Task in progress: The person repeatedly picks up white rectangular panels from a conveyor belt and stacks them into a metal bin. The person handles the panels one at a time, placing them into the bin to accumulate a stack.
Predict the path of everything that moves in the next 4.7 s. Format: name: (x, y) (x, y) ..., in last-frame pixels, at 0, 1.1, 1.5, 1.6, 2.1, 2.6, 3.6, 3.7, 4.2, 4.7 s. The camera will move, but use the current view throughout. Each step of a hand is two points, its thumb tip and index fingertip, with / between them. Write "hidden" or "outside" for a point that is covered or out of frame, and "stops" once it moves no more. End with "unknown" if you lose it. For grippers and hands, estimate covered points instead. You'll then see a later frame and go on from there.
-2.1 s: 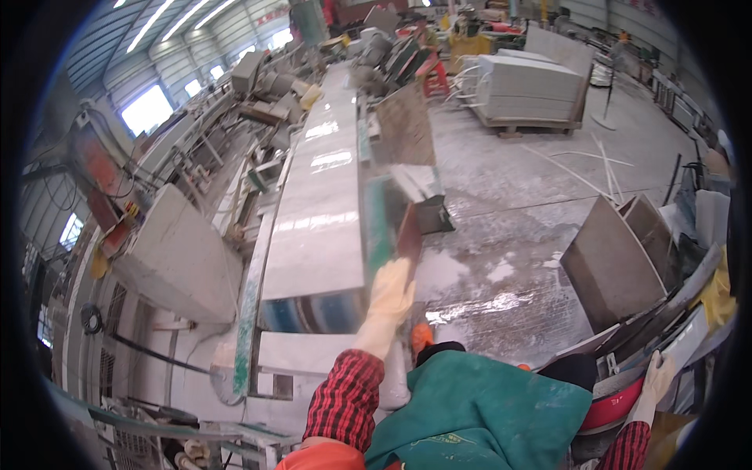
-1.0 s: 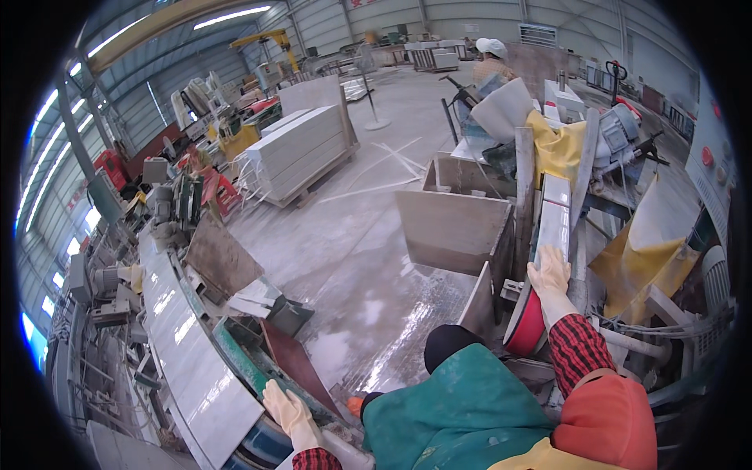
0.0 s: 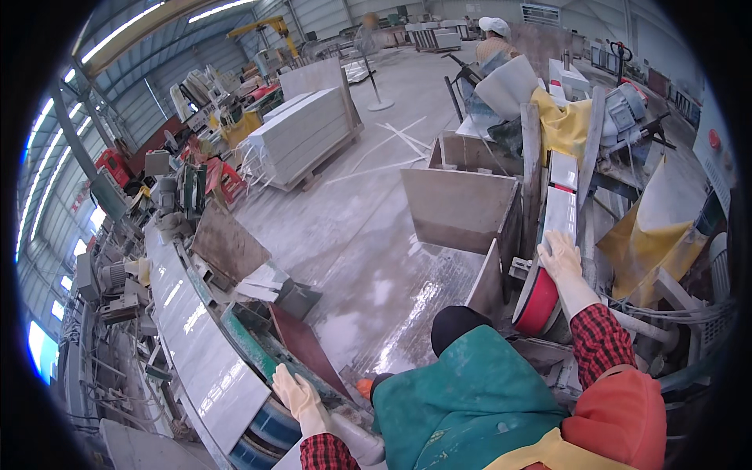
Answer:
white rectangular panel: (559, 229) (557, 248) (556, 255) (554, 256) (556, 245) (564, 231) (338, 309) (306, 325) (255, 433) (256, 426)
left hand: (296, 376)/(283, 366) (293, 380)/(279, 368) (296, 380)/(280, 369) (292, 381)/(278, 370) (298, 376)/(283, 365) (302, 370)/(290, 364) (328, 317)/(326, 311) (291, 338)/(288, 333) (251, 448)/(250, 445) (252, 441)/(252, 438)
right hand: (542, 251)/(550, 233) (546, 220)/(554, 203) (547, 211)/(554, 198) (547, 210)/(554, 197) (540, 268)/(562, 240) (549, 250)/(566, 224) (392, 316)/(371, 279) (388, 304)/(373, 269) (393, 299)/(380, 272) (392, 299)/(379, 277)

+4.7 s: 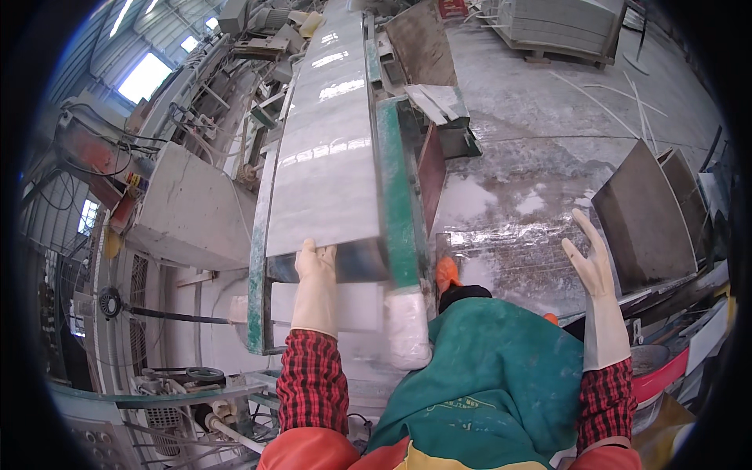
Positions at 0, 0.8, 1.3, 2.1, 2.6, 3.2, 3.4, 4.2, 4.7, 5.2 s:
white rectangular panel: (323, 227) (323, 222) (322, 205) stops
white rectangular panel: (709, 335) (709, 335) (693, 343) (694, 348) (694, 344) (689, 349) (688, 348) (669, 362) (656, 362) (660, 369)
left hand: (307, 240)/(309, 235) (305, 236)/(313, 247) (411, 208)/(403, 188) (414, 217)/(403, 193) (415, 218)/(403, 194) (416, 218)/(404, 194) (414, 217)/(403, 194) (413, 215)/(402, 191) (407, 217)/(398, 193) (416, 221)/(406, 197)
right hand: (568, 244)/(576, 213) (608, 244)/(617, 221) (684, 349)/(694, 349) (686, 344)/(694, 347) (680, 344)/(692, 347) (676, 346)/(686, 349) (672, 345)/(683, 349) (666, 350)/(679, 350) (687, 332)/(695, 334) (677, 344)/(689, 348)

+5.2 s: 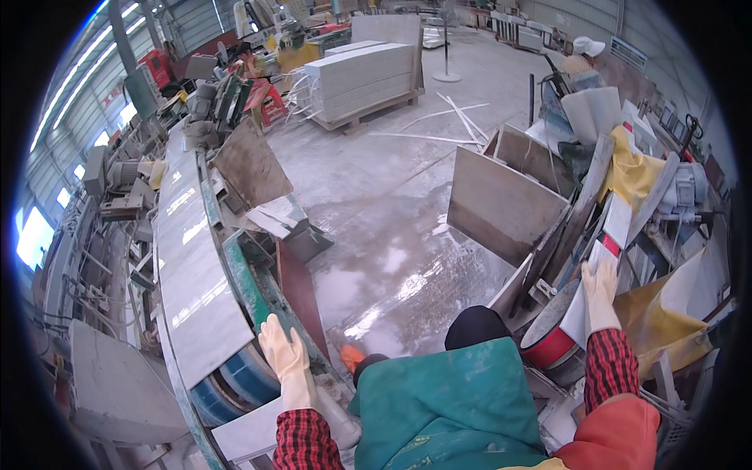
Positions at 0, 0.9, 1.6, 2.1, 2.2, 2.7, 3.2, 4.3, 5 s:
white rectangular panel: (589, 293) (582, 238) (238, 349) (230, 376) (228, 373) (226, 374) (226, 372) (218, 363) (218, 363)
white rectangular panel: (618, 219) (618, 219) (618, 219) (618, 219) (618, 219) (618, 219) (618, 219) (599, 254) (608, 247)
left hand: (289, 333)/(271, 318) (297, 324)/(278, 312) (250, 356)/(249, 341) (224, 389)/(223, 382) (225, 389)/(222, 383) (224, 383)/(224, 377) (224, 380)/(226, 373) (296, 331)/(283, 314) (284, 333)/(272, 318)
right hand: (586, 266)/(602, 256) (575, 269)/(589, 243) (315, 358)/(266, 335) (431, 273)/(429, 248) (438, 269)/(437, 247) (431, 273)/(428, 250) (431, 275)/(428, 253) (589, 243)/(595, 237) (594, 252)/(604, 245)

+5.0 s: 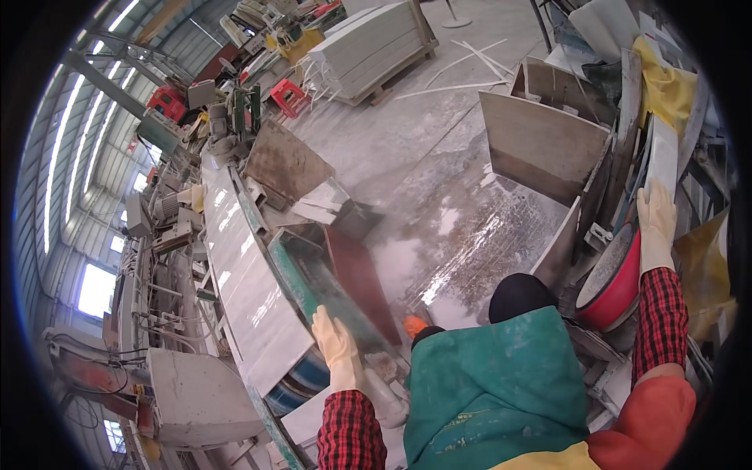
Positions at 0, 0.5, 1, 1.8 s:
white rectangular panel: (659, 182) (658, 188) (657, 190) (653, 201)
right hand: (645, 190)/(655, 180) (641, 196)/(652, 185) (640, 201)/(651, 188) (638, 208)/(649, 195)

